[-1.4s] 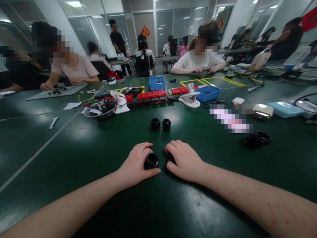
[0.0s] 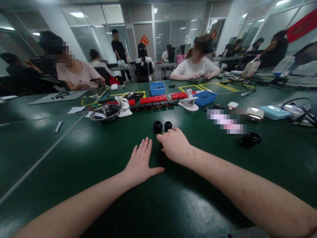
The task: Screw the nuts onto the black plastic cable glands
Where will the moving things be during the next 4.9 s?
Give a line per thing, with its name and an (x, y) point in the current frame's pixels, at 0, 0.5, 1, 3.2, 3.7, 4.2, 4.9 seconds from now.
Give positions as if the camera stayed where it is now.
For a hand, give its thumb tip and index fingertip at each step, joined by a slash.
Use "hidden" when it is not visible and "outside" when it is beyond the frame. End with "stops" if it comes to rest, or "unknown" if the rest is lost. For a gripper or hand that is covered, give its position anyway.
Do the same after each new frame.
black plastic cable gland body: (164, 151) (183, 134) (204, 141) hidden (261, 134) stops
right hand: (163, 147)/(161, 142) (182, 138)/(184, 134) (202, 144)/(205, 142) unknown

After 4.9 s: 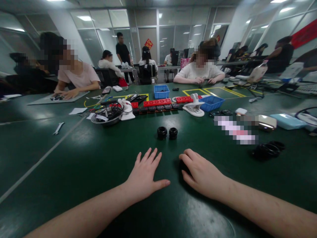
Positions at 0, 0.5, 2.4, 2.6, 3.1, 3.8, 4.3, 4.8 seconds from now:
black plastic hex nut: (184, 166) (195, 150) hidden (309, 169) (309, 138) (301, 141) (283, 144) (282, 145)
right hand: (184, 170)/(179, 163) (192, 152)/(192, 148) unknown

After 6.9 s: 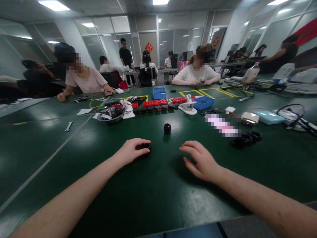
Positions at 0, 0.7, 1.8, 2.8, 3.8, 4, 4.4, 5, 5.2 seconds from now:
black cable gland with nut: (145, 149) (164, 174) (173, 176) (172, 170) (171, 170) (171, 170) (167, 169) (172, 168) (171, 169)
left hand: (149, 150)/(151, 142) (169, 187)/(175, 169) (182, 187)/(179, 168) (177, 188)/(172, 154) (173, 180)/(171, 166) stops
right hand: (187, 158)/(180, 150) (176, 153)/(172, 146) (173, 153)/(168, 148) (178, 154)/(173, 145) (167, 176)/(166, 165) (169, 174)/(166, 166) (179, 175)/(167, 177) (174, 176)/(169, 158) (168, 177)/(167, 159)

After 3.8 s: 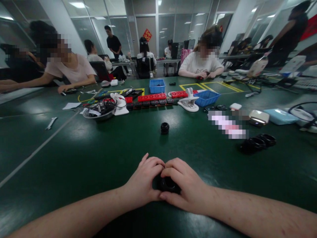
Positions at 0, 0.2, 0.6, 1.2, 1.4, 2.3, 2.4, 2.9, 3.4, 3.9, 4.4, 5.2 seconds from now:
left hand: (170, 195)/(168, 176) (169, 196)/(168, 177) (171, 198)/(168, 175) (171, 198)/(167, 176) (170, 197)/(168, 175) (166, 196)/(165, 179) (166, 194)/(165, 179) (170, 198)/(168, 176) (170, 200)/(169, 176) (164, 191)/(168, 177) (171, 200)/(170, 173) (170, 200)/(170, 175)
right hand: (161, 195)/(161, 179) (164, 193)/(161, 181) (177, 197)/(162, 199) (171, 201)/(165, 173) (163, 200)/(163, 172) (173, 196)/(171, 208) (175, 198)/(170, 210) (165, 194)/(162, 172) (173, 198)/(160, 193) (169, 206)/(173, 208) (170, 224)/(164, 175) (176, 196)/(163, 189)

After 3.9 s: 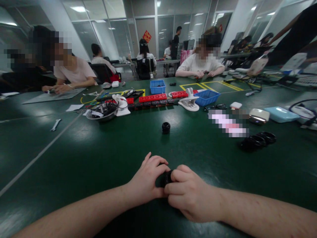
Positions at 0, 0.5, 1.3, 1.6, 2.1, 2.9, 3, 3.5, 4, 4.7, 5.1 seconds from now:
left hand: (167, 189)/(170, 175) (173, 197)/(172, 171) (173, 197)/(172, 173) (171, 194)/(170, 175) (171, 196)/(170, 173) (172, 195)/(171, 172) (173, 196)/(172, 171) (174, 197)/(172, 176) (172, 196)/(172, 171) stops
right hand: (172, 202)/(175, 204) (172, 217)/(166, 172) (178, 192)/(165, 186) (177, 195)/(169, 197) (175, 205)/(163, 186) (175, 192)/(162, 178) (176, 192)/(161, 182) (178, 192)/(166, 198) (176, 190)/(166, 169) (176, 190)/(163, 186) (177, 191)/(170, 199)

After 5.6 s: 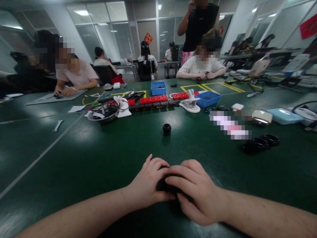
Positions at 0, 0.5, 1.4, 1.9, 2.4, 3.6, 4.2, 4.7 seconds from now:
right hand: (182, 194)/(167, 183) (171, 191)/(168, 177) (177, 196)/(175, 204) (181, 193)/(173, 183) (173, 193)/(166, 178) (180, 192)/(173, 200) (169, 190)/(169, 177) (177, 192)/(163, 191)

